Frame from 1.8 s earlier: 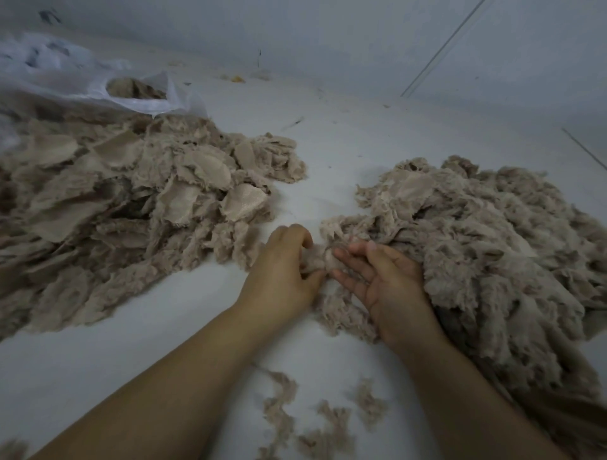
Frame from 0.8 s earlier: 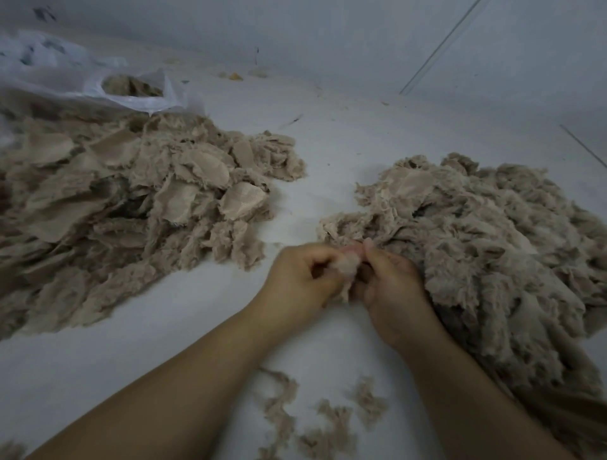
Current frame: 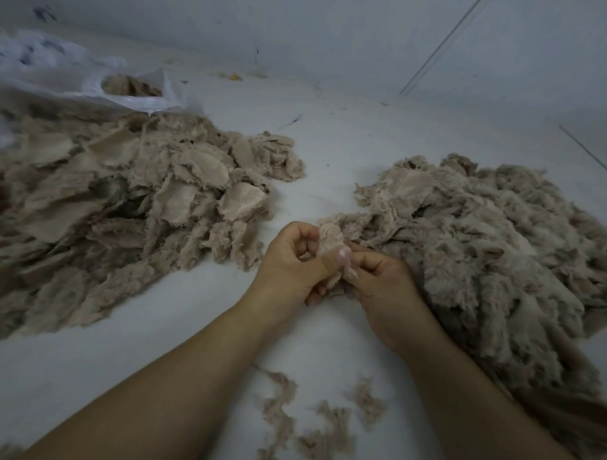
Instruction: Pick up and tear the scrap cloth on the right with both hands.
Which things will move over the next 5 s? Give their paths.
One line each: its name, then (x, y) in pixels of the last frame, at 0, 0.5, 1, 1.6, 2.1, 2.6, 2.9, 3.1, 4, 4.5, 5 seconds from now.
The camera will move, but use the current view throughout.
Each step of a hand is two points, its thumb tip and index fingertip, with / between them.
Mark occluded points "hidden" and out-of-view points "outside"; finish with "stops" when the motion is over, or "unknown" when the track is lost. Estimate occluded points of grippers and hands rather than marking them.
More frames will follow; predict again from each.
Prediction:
beige furry fabric scrap: (332, 254) (329, 266) (331, 264) (344, 259) (351, 258) (342, 256) (218, 170) (215, 188) hidden hidden hidden
beige furry fabric scrap: hidden hidden hidden hidden hidden hidden (319, 272) (325, 264) (342, 263) (343, 255) (333, 254)
left hand: (357, 255)/(327, 246) (327, 243)/(318, 253) (317, 235)/(322, 253) (306, 238)/(317, 250) (341, 337)/(336, 343) (360, 281)/(330, 311) (292, 208)/(293, 215) (339, 280)/(318, 268) (341, 277)/(344, 272) (341, 265)/(342, 270) (323, 256)/(319, 256)
right hand: (332, 259)/(325, 274) (340, 259)/(332, 273) (334, 253)/(337, 274) (347, 250)/(334, 266) (352, 248)/(340, 269) (343, 254)/(349, 277) (353, 242)/(350, 264) (357, 243)/(352, 262) (351, 245)/(332, 255) (371, 235)/(328, 257) (357, 242)/(330, 251)

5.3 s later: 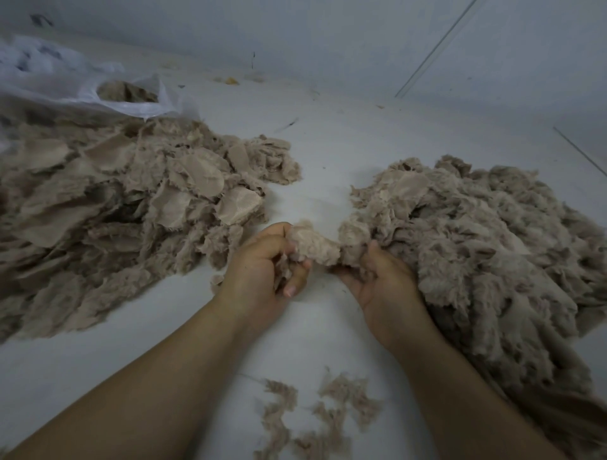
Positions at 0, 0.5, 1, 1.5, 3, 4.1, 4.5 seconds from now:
beige furry fabric scrap: (313, 246) (334, 265) (338, 272) (336, 270) (244, 187) (216, 232) (216, 232)
beige furry fabric scrap: hidden hidden hidden hidden (329, 246) (342, 265) (345, 272)
left hand: (298, 256)/(291, 254) (339, 264)/(328, 264) (332, 259)/(332, 274) (321, 244)/(324, 267) (271, 218)/(261, 212) (345, 279)/(328, 275) (340, 268)/(351, 277)
right hand: (364, 243)/(346, 243) (332, 250)/(332, 280) (333, 249)/(333, 282) (338, 256)/(325, 267) (350, 247)/(344, 259) (348, 249)/(337, 259) (348, 254)/(339, 268)

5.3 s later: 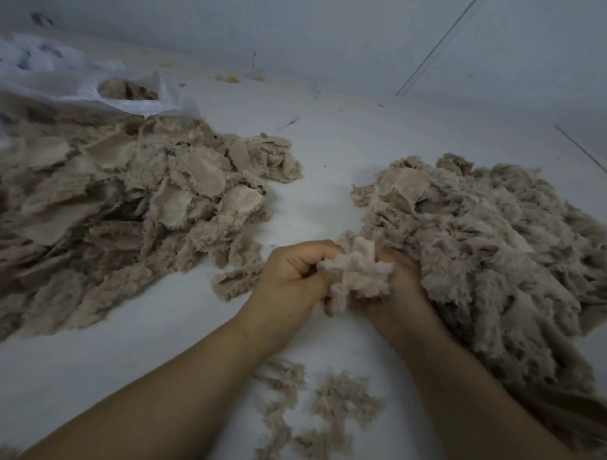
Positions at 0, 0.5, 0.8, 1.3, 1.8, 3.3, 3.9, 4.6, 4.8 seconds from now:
beige furry fabric scrap: (357, 272) (326, 265) (329, 273) (336, 256) (331, 258) (342, 262) (210, 165) hidden hidden
beige furry fabric scrap: hidden hidden hidden hidden hidden hidden (333, 233) (339, 253) (326, 246)
left hand: (344, 267)/(355, 277) (330, 259)/(334, 266) (322, 267)/(338, 285) (338, 262)/(334, 273) (315, 246)/(310, 257) (337, 269)/(328, 288) (298, 226)/(294, 217) (326, 242)/(332, 258) (317, 241)/(323, 245)
right hand: (367, 247)/(361, 246) (344, 242)/(330, 261) (343, 236)/(334, 271) (353, 241)/(330, 263) (346, 247)/(327, 256) (359, 240)/(335, 257) (341, 256)/(335, 262) (359, 243)/(341, 239) (351, 245)/(348, 237)

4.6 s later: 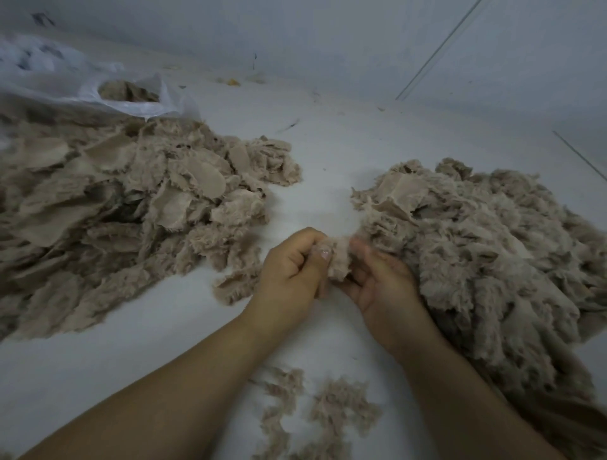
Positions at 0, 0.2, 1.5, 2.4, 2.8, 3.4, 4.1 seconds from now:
beige furry fabric scrap: (339, 257) (325, 250) (341, 273) (343, 259) (341, 254) (208, 174) (208, 174)
beige furry fabric scrap: hidden hidden hidden hidden hidden (332, 256) (342, 265)
left hand: (326, 246)/(331, 262) (317, 245)/(322, 249) (339, 242)/(332, 282) (340, 264)/(323, 284) (350, 264)/(328, 285) (330, 261)/(327, 235) (328, 253)/(333, 262)
right hand: (358, 247)/(341, 243) (351, 249)/(348, 241) (340, 245)/(322, 265) (353, 249)/(333, 256) (356, 248)/(335, 258) (359, 246)/(354, 261) (361, 242)/(330, 244)

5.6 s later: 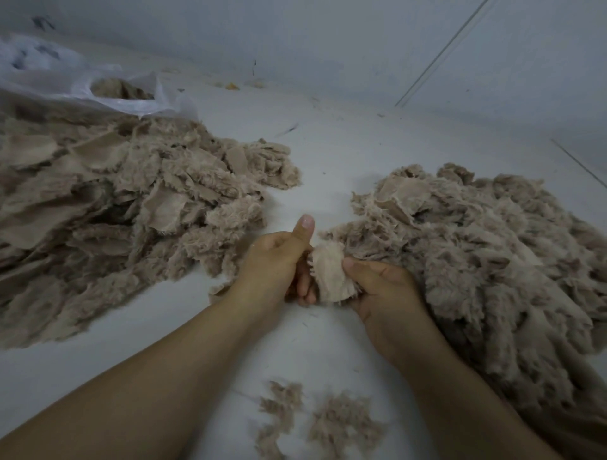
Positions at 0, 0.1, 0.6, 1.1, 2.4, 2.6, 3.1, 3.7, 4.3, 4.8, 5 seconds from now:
beige furry fabric scrap: (330, 272) (333, 275) (222, 187) stops
beige furry fabric scrap: hidden hidden (336, 270) (339, 251) (339, 266) (341, 266) (338, 269) (328, 276) (335, 272) (334, 266) (333, 258)
left hand: (318, 218)/(319, 266) (348, 250)/(326, 285) (338, 283)/(346, 261) (324, 247)/(330, 258) (335, 270)/(331, 235) (334, 259)/(327, 254) (325, 261)/(326, 268) (329, 233)/(324, 271) (329, 251)/(331, 277) (331, 249)/(327, 286) (351, 250)/(331, 293)
right hand: (344, 260)/(322, 268) (343, 259)/(323, 270) (357, 250)/(352, 269) (368, 240)/(335, 250) (341, 262)/(337, 274) (345, 265)/(338, 271) (348, 253)/(331, 273) (341, 254)/(325, 278) (347, 254)/(327, 270) (337, 252)/(326, 282) (341, 255)/(332, 285)

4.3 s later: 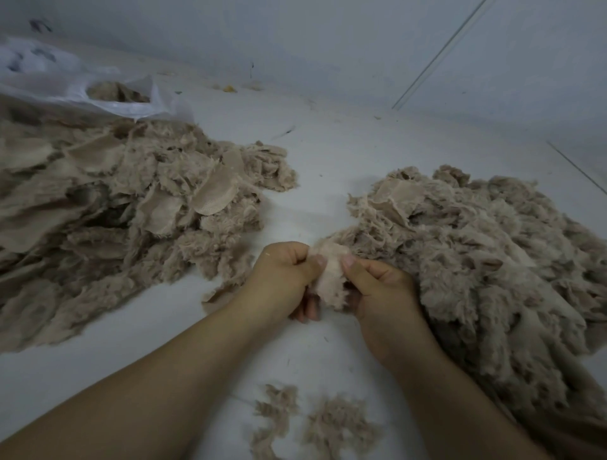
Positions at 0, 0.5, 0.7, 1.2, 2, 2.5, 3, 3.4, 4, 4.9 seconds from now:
beige furry fabric scrap: (331, 274) (329, 269) (329, 260) (337, 258) (245, 231) (227, 237) stops
beige furry fabric scrap: hidden hidden hidden hidden (340, 283) (327, 261) (328, 256) (335, 272) (334, 273) (347, 257)
left hand: (324, 254)/(327, 280) (326, 252)/(323, 289) (346, 252)/(327, 295) (358, 301)/(331, 327) (332, 287)/(344, 268) (324, 259)/(325, 263) (320, 251)/(323, 254) (333, 267)/(331, 261) (338, 276)/(330, 265) (363, 312)/(362, 326)
right hand: (343, 256)/(323, 273) (333, 254)/(322, 284) (336, 257)/(327, 288) (339, 258)/(337, 268) (361, 248)/(376, 274) (364, 245)/(354, 256) (344, 258)/(336, 251) (345, 252)/(331, 264) (349, 251)/(328, 264) (365, 243)/(350, 250)

